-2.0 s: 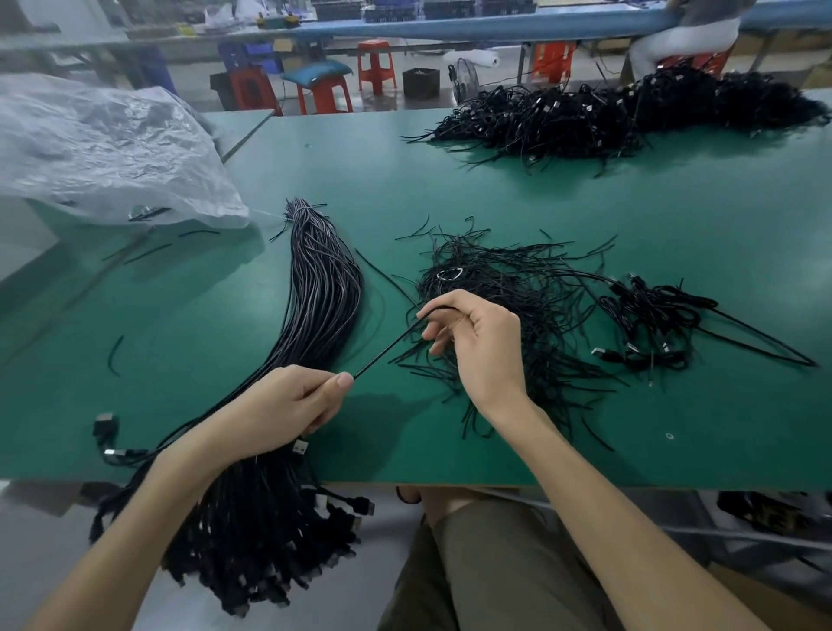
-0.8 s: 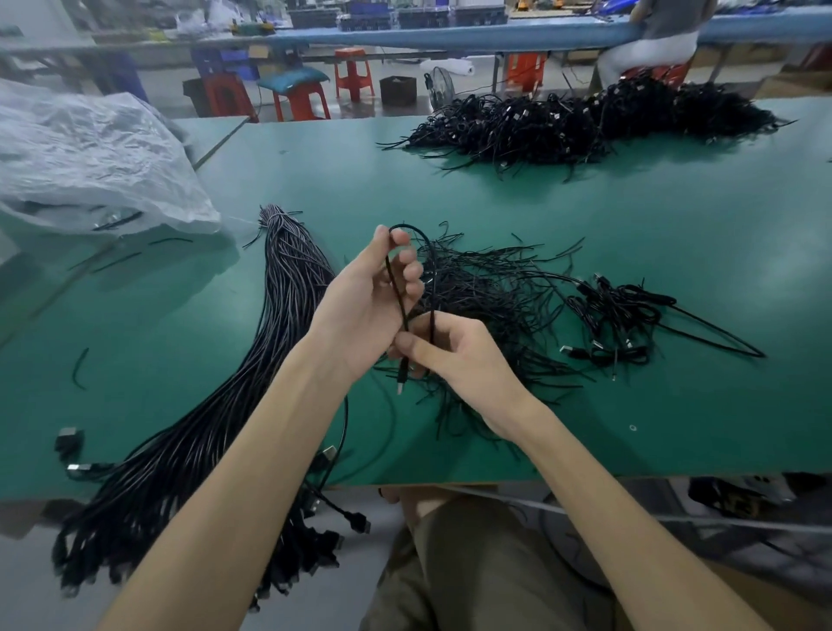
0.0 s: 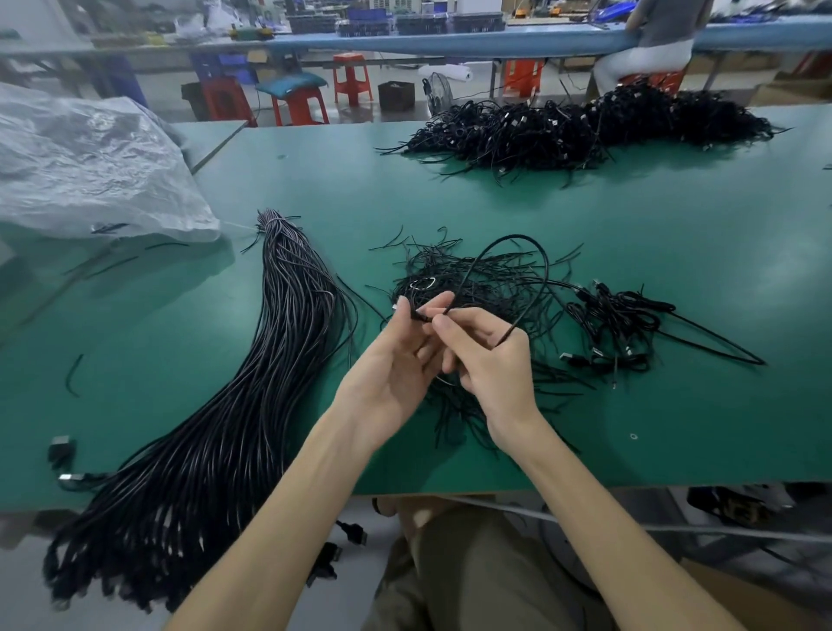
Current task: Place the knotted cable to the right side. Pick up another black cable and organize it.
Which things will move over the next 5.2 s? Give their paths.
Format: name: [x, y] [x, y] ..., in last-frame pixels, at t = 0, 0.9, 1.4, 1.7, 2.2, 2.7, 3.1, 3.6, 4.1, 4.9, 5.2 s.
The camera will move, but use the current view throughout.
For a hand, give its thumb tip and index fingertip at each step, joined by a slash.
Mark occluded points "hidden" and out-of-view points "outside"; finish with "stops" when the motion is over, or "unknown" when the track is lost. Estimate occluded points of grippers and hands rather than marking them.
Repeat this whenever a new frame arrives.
black USB cable: [517, 239] [428, 351] [461, 325] [427, 331] [409, 351] [421, 325] [386, 322] [431, 332] [421, 329] [421, 336] [425, 326]
left hand: [411, 301]/[455, 301] [329, 272]/[346, 283] [434, 343]/[447, 376] [425, 311]/[464, 308] [366, 273]/[359, 297] [414, 317]/[443, 320] [361, 271]/[388, 301] [436, 334]/[461, 344] [400, 292]/[431, 283] [420, 315]/[439, 338] [418, 332]/[438, 344]
right hand: [439, 322]/[431, 318] [498, 356]/[524, 400] [496, 285]/[517, 347] [448, 303]/[454, 363] [450, 331]/[481, 396] [443, 296]/[437, 357] [437, 307]/[463, 375] [475, 257]/[449, 328] [436, 314]/[451, 323] [420, 367]/[418, 330] [422, 360]/[422, 326]

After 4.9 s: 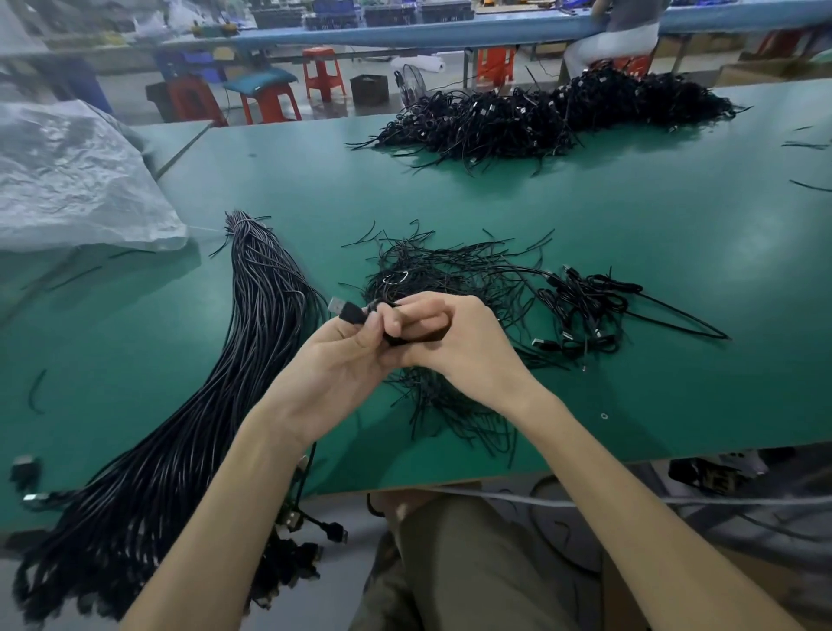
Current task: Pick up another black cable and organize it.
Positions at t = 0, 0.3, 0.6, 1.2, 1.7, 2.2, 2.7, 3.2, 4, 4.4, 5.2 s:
black USB cable: [387, 330] [393, 320] [398, 333] [411, 330] [383, 269] [375, 274] [385, 277] [394, 283] [422, 305] [426, 321] [429, 320]
black twist tie: hidden hidden hidden hidden [430, 338] [439, 330] [458, 308] [453, 302] [445, 301] [428, 325] [422, 327]
left hand: [385, 309]/[403, 331] [385, 327]/[406, 337] [396, 336]/[394, 339] [409, 327]/[386, 355] [377, 273]/[387, 299] [368, 277]/[381, 308] [378, 283]/[388, 315] [384, 288]/[392, 320] [423, 305]/[408, 329] [416, 296]/[412, 333] [409, 300]/[404, 349]
right hand: [389, 361]/[385, 325] [392, 354]/[390, 320] [405, 350]/[399, 336] [423, 341]/[414, 318] [426, 342]/[431, 333] [442, 328]/[441, 324] [465, 308]/[463, 300] [459, 309]/[461, 298] [453, 304]/[459, 292] [432, 323]/[442, 318] [411, 337]/[411, 294]

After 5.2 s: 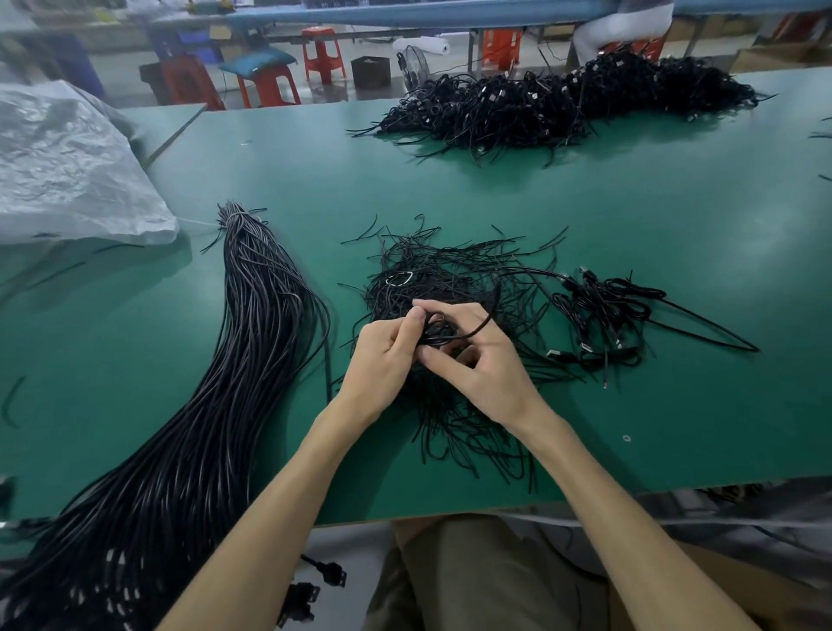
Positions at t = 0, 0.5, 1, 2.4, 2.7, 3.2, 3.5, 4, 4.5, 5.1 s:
black USB cable: [439, 330] [438, 330] [437, 317] [446, 319] [448, 320] [444, 306] [505, 288] [589, 296] stops
black USB cable: hidden hidden hidden [329, 423] [329, 423] [332, 412] [334, 406] [338, 395] [369, 411] [340, 328]
black twist tie: [432, 338] [432, 341] [433, 329] [447, 313] [445, 314] [434, 310] hidden hidden hidden hidden
left hand: [418, 308]/[411, 361] [414, 308]/[397, 354] [413, 298]/[404, 347] [410, 301]/[439, 291] [426, 315]/[452, 293] [428, 287]/[417, 330] [398, 298]/[388, 327] [351, 394]/[319, 404] [390, 362]/[378, 386] [327, 300]/[368, 321]
right hand: [420, 349]/[420, 302] [420, 351]/[430, 348] [440, 331]/[441, 342] [459, 318]/[459, 324] [452, 321]/[457, 328] [438, 315]/[443, 329] [500, 285]/[496, 292] [533, 293]/[543, 274] [408, 385]/[356, 335] [414, 332]/[400, 365]

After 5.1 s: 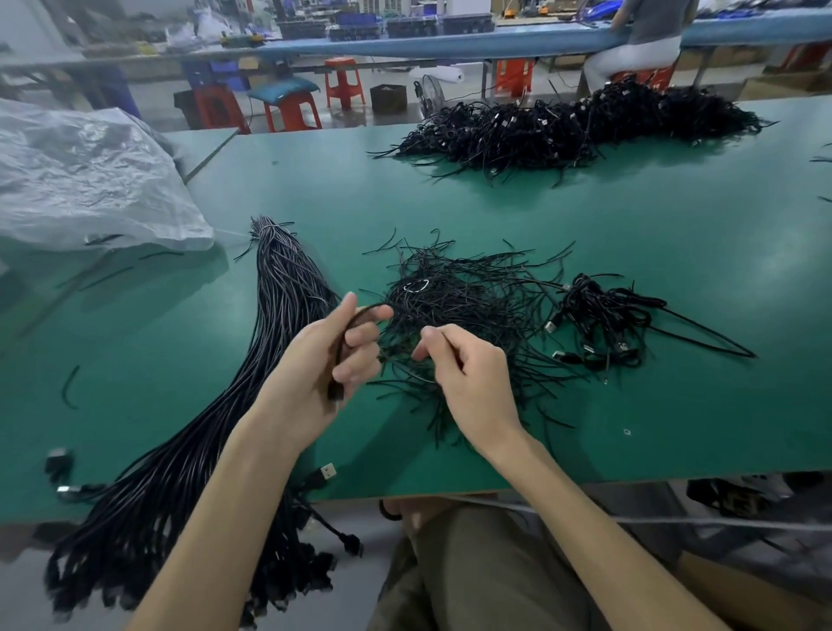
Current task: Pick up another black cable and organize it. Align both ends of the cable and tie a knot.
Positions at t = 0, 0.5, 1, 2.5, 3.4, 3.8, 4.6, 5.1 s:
black USB cable: [370, 316] [395, 348] [456, 347] [451, 368] [448, 340] [436, 336] stops
left hand: [356, 297]/[391, 317] [350, 293]/[366, 295] [482, 396]/[470, 439] [471, 387]/[458, 435] [464, 331]/[449, 401] [422, 304]/[462, 308] [432, 322]/[456, 338] [430, 353]/[417, 342]
right hand: [431, 328]/[418, 358] [434, 392]/[440, 419] [468, 301]/[483, 366] [440, 305]/[444, 361] [517, 276]/[499, 285] [460, 313]/[449, 310] [428, 357]/[433, 337] [437, 364]/[436, 339]

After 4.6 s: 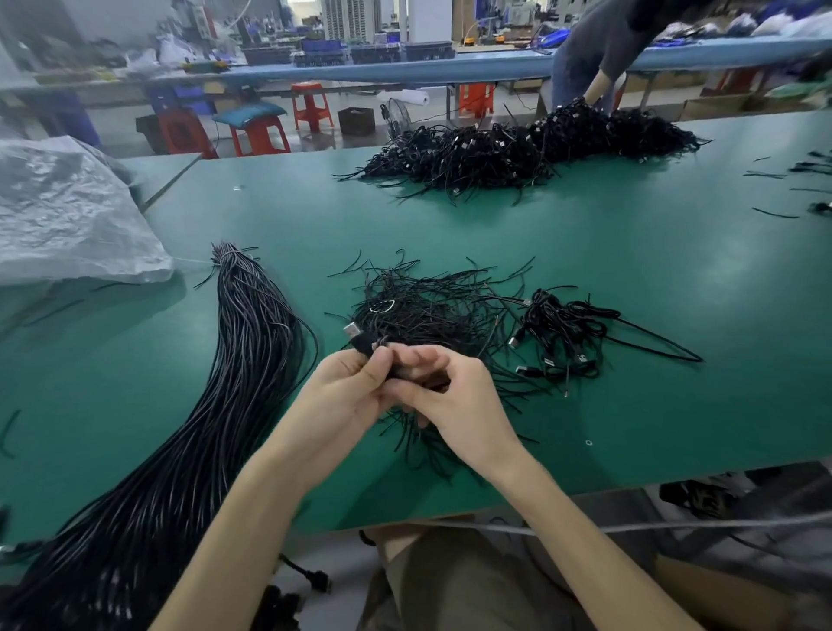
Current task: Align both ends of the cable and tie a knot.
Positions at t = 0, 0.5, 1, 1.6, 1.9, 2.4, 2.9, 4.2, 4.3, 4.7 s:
black USB cable: [390, 364] [390, 367] [405, 371] [348, 335] [354, 335] [361, 336] [371, 337] [387, 357] stops
black twist tie: hidden hidden hidden hidden [448, 377] [450, 308] [398, 337] [383, 351] [380, 356] [384, 368]
left hand: [389, 348]/[414, 363] [388, 379]/[378, 367] [405, 367]/[379, 399] [347, 337]/[356, 365] [355, 337]/[363, 369] [360, 339]/[369, 374] [372, 341]/[380, 376] [382, 352]/[375, 388] [381, 353]/[373, 389] [376, 352]/[366, 386]
right hand: [387, 383]/[393, 362] [398, 389]/[397, 363] [426, 377]/[404, 361] [454, 392]/[453, 366] [452, 371]/[454, 376] [459, 307]/[457, 308] [405, 338]/[410, 328] [371, 348]/[378, 309] [375, 355]/[377, 320] [380, 372]/[382, 343]

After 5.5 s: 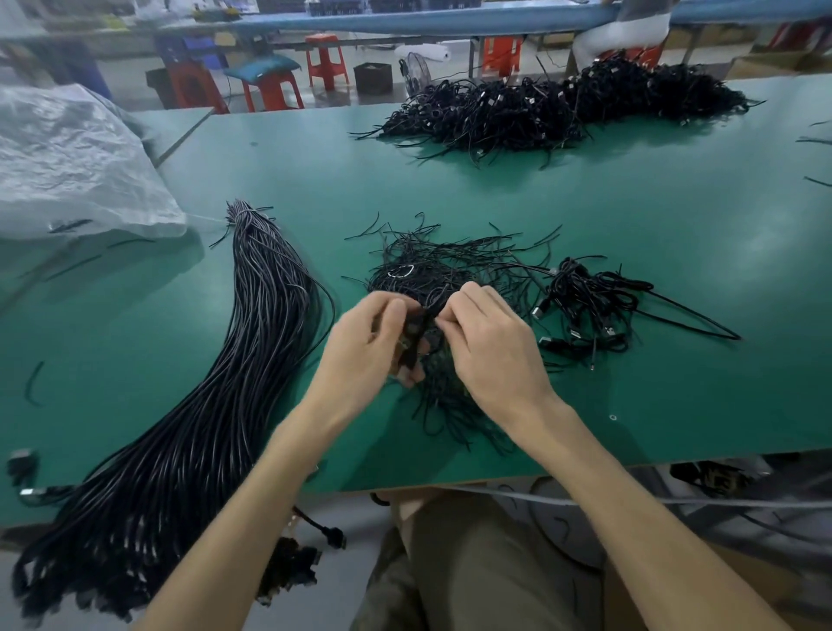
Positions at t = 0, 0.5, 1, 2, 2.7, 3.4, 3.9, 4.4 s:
black USB cable: [416, 332] [474, 289] [461, 329] [580, 284] [592, 302] stops
black USB cable: hidden hidden hidden hidden [366, 304] [420, 329] [361, 289] [401, 321]
black twist tie: [433, 320] [465, 294] [456, 323] hidden hidden hidden hidden hidden
left hand: [395, 307]/[414, 316] [455, 280]/[449, 290] [434, 306]/[458, 325] [323, 348]/[286, 331] [368, 303]/[367, 309] [355, 356]/[350, 402] [329, 313]/[352, 312] [388, 299]/[404, 303]
right hand: [444, 314]/[451, 326] [449, 303]/[454, 314] [476, 339]/[473, 339] [580, 282]/[584, 288] [516, 301]/[517, 260] [479, 298]/[458, 304] [441, 336]/[466, 275] [425, 335]/[425, 354]

